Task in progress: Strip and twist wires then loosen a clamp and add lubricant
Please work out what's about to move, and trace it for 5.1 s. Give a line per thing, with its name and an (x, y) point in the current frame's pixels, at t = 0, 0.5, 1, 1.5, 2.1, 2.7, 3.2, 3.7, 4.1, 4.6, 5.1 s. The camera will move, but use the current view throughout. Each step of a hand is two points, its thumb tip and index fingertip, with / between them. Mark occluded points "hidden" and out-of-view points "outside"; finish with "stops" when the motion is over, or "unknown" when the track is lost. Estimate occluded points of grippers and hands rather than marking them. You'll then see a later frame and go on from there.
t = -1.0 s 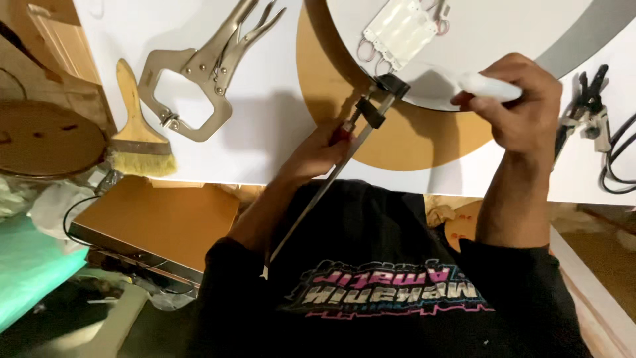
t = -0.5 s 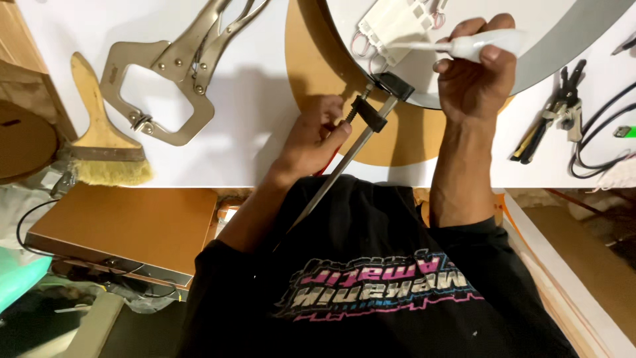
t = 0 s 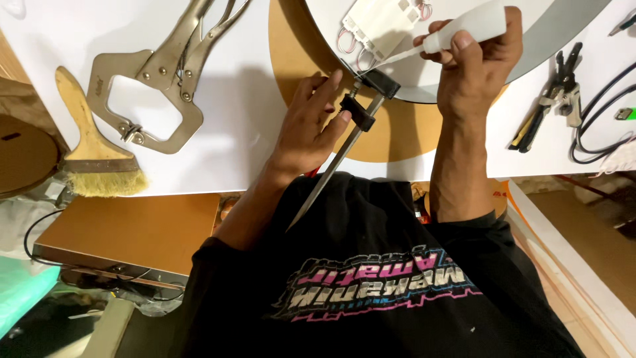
white squeeze bottle with long nozzle: (467, 27) (464, 27) (465, 33) (466, 38) (463, 38) (462, 30) (458, 22) (456, 20) (455, 15) (462, 3) outside
left hand: (345, 113)/(340, 73) (345, 113)/(339, 74) (344, 114)/(337, 76) (344, 116)/(336, 78) (343, 115)/(335, 77) (343, 116)/(336, 78) (342, 114)/(336, 78) (341, 114)/(334, 77) (340, 115)/(333, 77) (334, 106)/(330, 76) (320, 89)/(320, 73)
right hand: (460, 32)/(474, 21) (457, 28)/(471, 17) (458, 33)/(473, 27) (457, 40)/(474, 34) (454, 38)/(473, 33) (449, 33)/(471, 24) (443, 27)/(462, 18) (442, 26)/outside (439, 19)/outside (448, 7)/outside outside

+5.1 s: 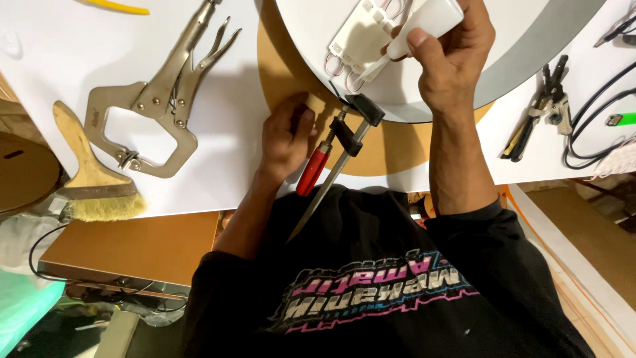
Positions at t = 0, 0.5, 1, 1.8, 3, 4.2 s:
white squeeze bottle with long nozzle: (427, 24) (411, 15) (415, 7) (475, 55) (457, 105) (450, 111)
right hand: (412, 28)/outside (399, 22)/outside (401, 11)/outside (470, 55)/(484, 32) (455, 102)/(465, 95) (449, 107)/(457, 106)

